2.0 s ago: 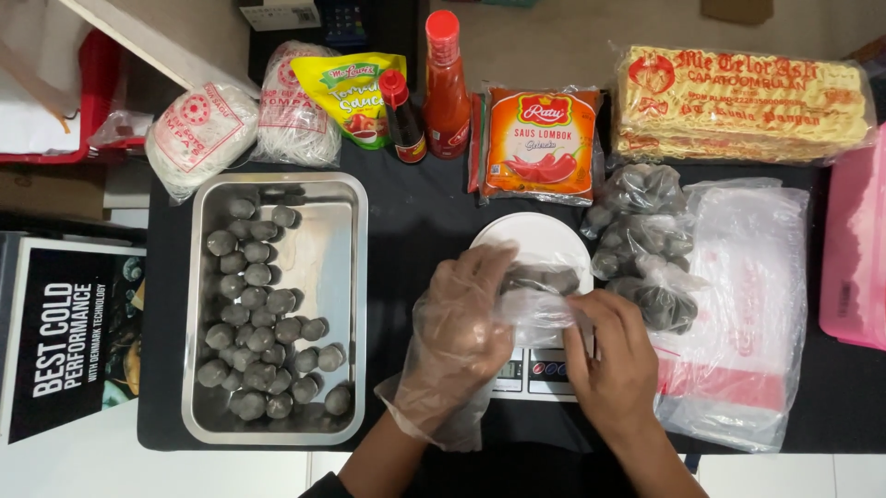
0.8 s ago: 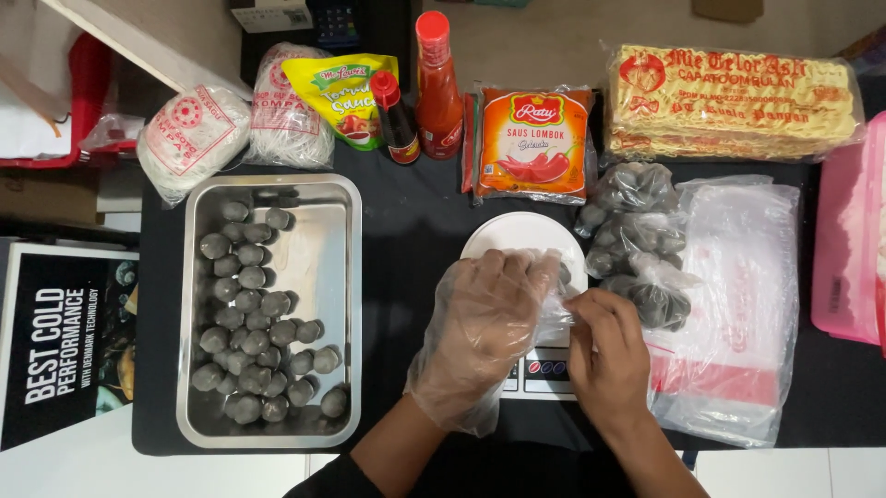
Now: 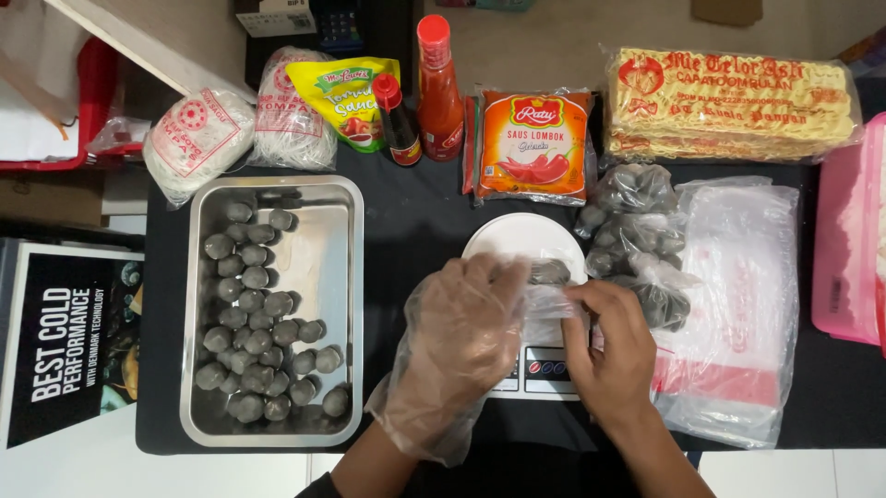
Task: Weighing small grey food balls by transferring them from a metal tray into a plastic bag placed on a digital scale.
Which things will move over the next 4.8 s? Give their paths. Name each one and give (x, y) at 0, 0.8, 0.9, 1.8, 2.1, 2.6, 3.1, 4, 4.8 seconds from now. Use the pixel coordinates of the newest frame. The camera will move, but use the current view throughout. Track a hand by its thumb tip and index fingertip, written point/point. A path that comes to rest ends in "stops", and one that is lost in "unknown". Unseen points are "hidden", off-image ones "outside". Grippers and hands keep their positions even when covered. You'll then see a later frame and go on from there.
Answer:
clear plastic bag of grey balls: (544, 288) (525, 276) (524, 276) (522, 278) (522, 279) (539, 278) (542, 281) (525, 282) (529, 276)
left hand: (513, 306)/(524, 259) (492, 316)/(498, 263) (497, 319)/(487, 259) (507, 307)/(507, 243) (502, 297)/(499, 248) (524, 314)/(537, 250) (525, 296)/(534, 244) (485, 303)/(489, 298) (498, 307)/(500, 262)
right hand: (572, 308)/(572, 292) (548, 315)/(563, 287) (551, 318)/(566, 290) (547, 291)/(533, 263) (552, 289)/(530, 265) (565, 310)/(554, 286) (559, 315)/(553, 292) (563, 312)/(559, 298) (557, 322)/(567, 290)

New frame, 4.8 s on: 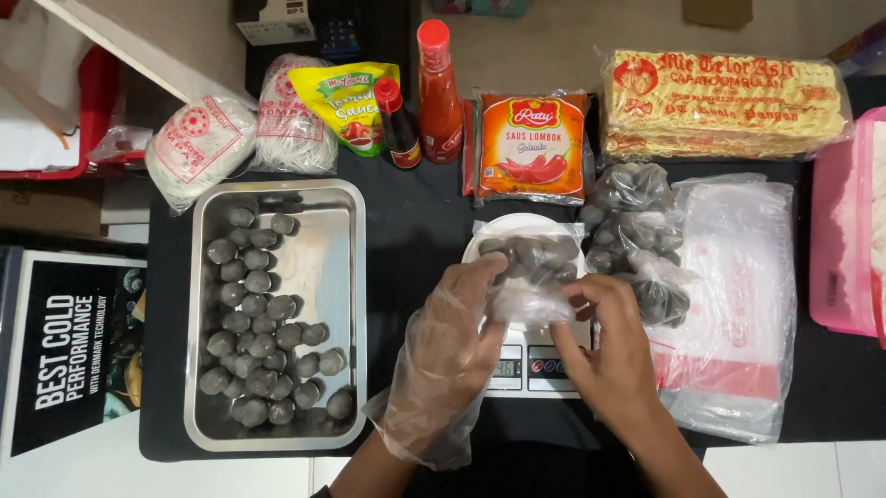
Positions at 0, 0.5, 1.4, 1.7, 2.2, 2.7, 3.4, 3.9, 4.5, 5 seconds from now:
small grey food ball: (288, 335) (288, 335) (288, 335) (288, 335) (288, 335) (288, 335) (288, 335) (288, 335) (283, 327) (449, 341)
small grey food ball: (280, 307) (280, 307) (280, 307) (280, 307) (280, 307) (280, 307) (323, 319) stops
left hand: (500, 305)/(501, 261) (507, 329)/(489, 265) (436, 326)/(433, 276) (348, 310)/(343, 277) (293, 319)/(279, 290) (284, 331)/(265, 309) (300, 354)/(293, 326) (188, 425)/(189, 388) (296, 331)/(264, 334) (456, 360)/(441, 322)
right hand: (558, 320)/(567, 288) (554, 333)/(574, 288) (597, 345)/(622, 296) (630, 331)/(634, 310) (641, 325)/(638, 312) (643, 325)/(639, 313) (635, 328)/(630, 315) (568, 350)/(585, 309) (591, 345)/(601, 304) (568, 336)/(575, 308)

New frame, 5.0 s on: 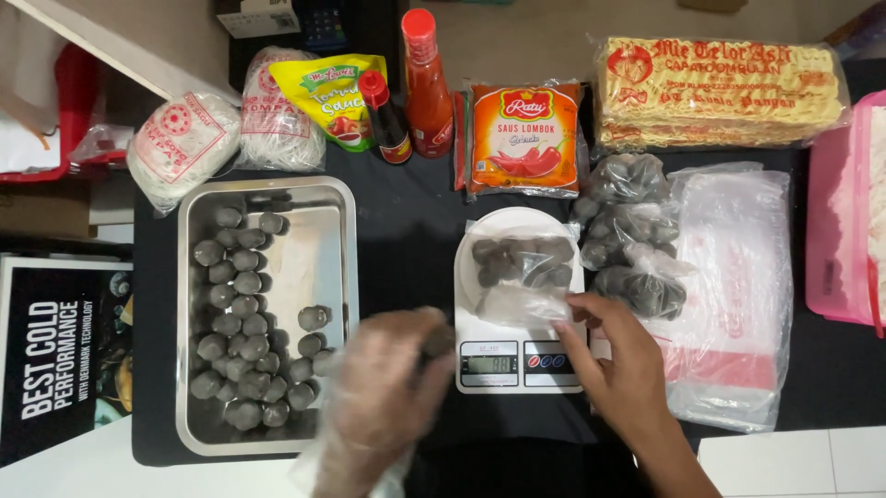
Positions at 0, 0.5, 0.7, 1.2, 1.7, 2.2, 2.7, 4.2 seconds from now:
left hand: (447, 358)/(432, 320) (504, 288)/(487, 311) (516, 294)/(492, 252) (497, 299)/(500, 264) (506, 298)/(501, 268) (508, 315)/(496, 254) (503, 314)/(495, 264) (514, 299)/(480, 247)
right hand: (561, 331)/(569, 302) (562, 323)/(561, 310) (563, 325)/(560, 311) (569, 323)/(567, 309) (575, 318)/(572, 306) (556, 322)/(571, 293) (557, 321)/(577, 283) (567, 305)/(581, 280)

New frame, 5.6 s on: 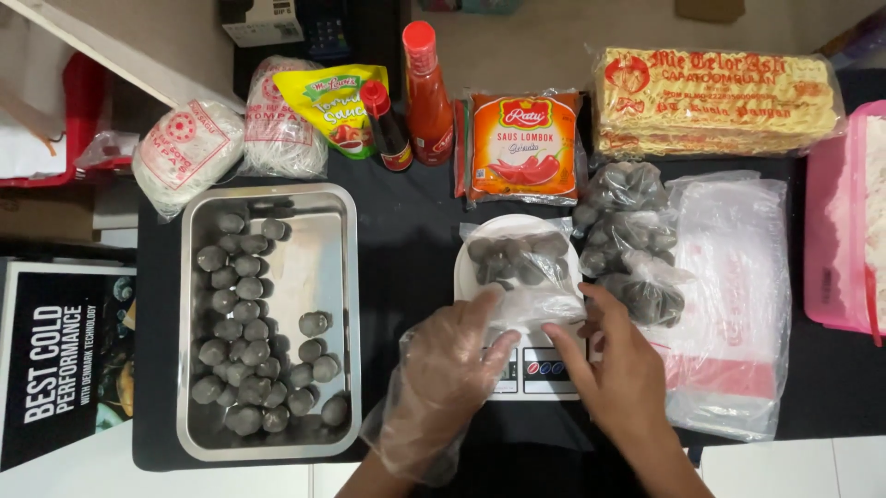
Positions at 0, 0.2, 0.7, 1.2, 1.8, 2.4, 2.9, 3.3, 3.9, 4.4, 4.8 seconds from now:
clear plastic bag of grey balls: (523, 274) (524, 273) (521, 272) (523, 276) (522, 278) (523, 279) (523, 283) (524, 284) (522, 283) (521, 287) (540, 321)
left hand: (511, 332)/(498, 292) (497, 316)/(494, 286) (499, 323)/(500, 303) (494, 332)/(496, 298) (488, 334)/(478, 308) (460, 327)/(469, 296) (484, 327)/(504, 322) (483, 335)/(488, 331) (480, 324)/(471, 333) (480, 328)/(488, 303) (493, 311)/(503, 304)
right hand: (552, 333)/(585, 288) (560, 328)/(579, 288) (567, 322)/(574, 305) (561, 335)/(575, 303) (566, 335)/(576, 309) (592, 330)/(588, 312) (576, 339)/(570, 307) (570, 339)/(566, 316) (560, 333)/(574, 341) (561, 331)/(576, 334) (589, 309)/(600, 311)

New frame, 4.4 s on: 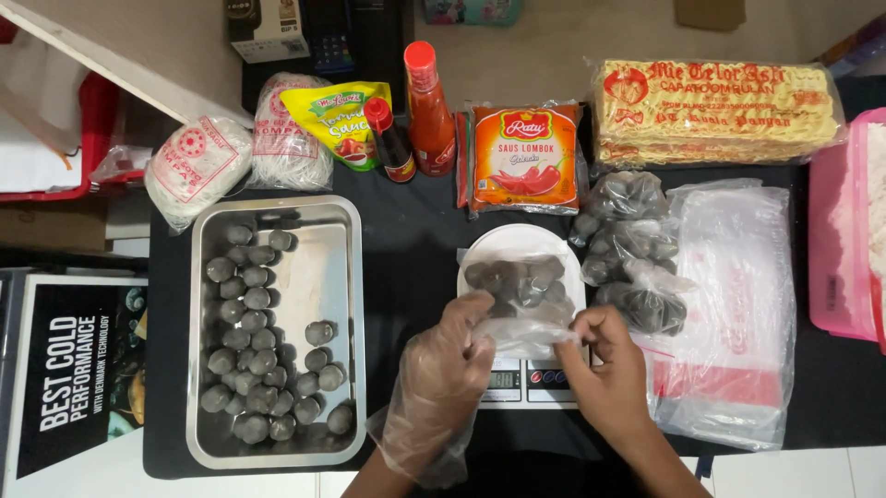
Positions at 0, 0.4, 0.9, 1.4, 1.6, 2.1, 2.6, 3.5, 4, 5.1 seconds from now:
clear plastic bag of grey balls: (521, 296) (537, 330) (526, 293) (524, 309) (525, 310) (521, 312) (520, 321) (526, 299) stops
left hand: (480, 337)/(488, 311) (491, 320)/(501, 313) (501, 338)/(497, 302) (500, 363)/(508, 343) (501, 368)/(508, 350) (506, 385)/(506, 344) (470, 361)/(490, 307) (489, 375)/(496, 342) (489, 354)/(497, 343) (506, 365)/(472, 375)
right hand: (561, 339)/(575, 342) (587, 318)/(597, 320) (575, 313)/(588, 317) (566, 362)/(585, 357) (560, 356)/(583, 373) (564, 363)/(585, 366) (578, 372)/(556, 334) (574, 368)/(580, 313) (576, 363)/(565, 341) (584, 374)/(581, 325)

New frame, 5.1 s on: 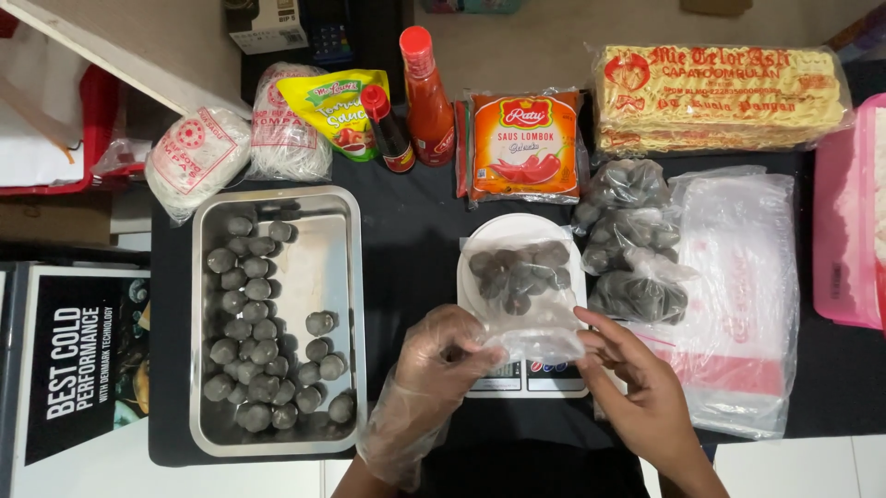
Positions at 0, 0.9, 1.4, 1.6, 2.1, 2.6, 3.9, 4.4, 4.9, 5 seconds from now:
clear plastic bag of grey balls: (523, 293) (522, 293) (519, 298) (519, 299) (520, 298) (520, 303) (527, 293) (522, 315) stops
left hand: (504, 352)/(470, 362) (472, 342)/(469, 360) (483, 365)/(489, 354) (475, 361)/(495, 344) (499, 374)/(510, 344) (489, 378)/(508, 353) (478, 310)/(495, 292) (467, 362)/(471, 298) (466, 390)/(467, 356) (485, 408)/(478, 361)
right hand: (584, 362)/(581, 313) (565, 355)/(567, 338) (563, 358)/(574, 364) (576, 365)/(582, 372) (579, 360)/(582, 347) (557, 369)/(576, 354) (594, 331)/(595, 314) (596, 394)/(599, 323) (615, 376)/(594, 371) (617, 401)/(588, 386)

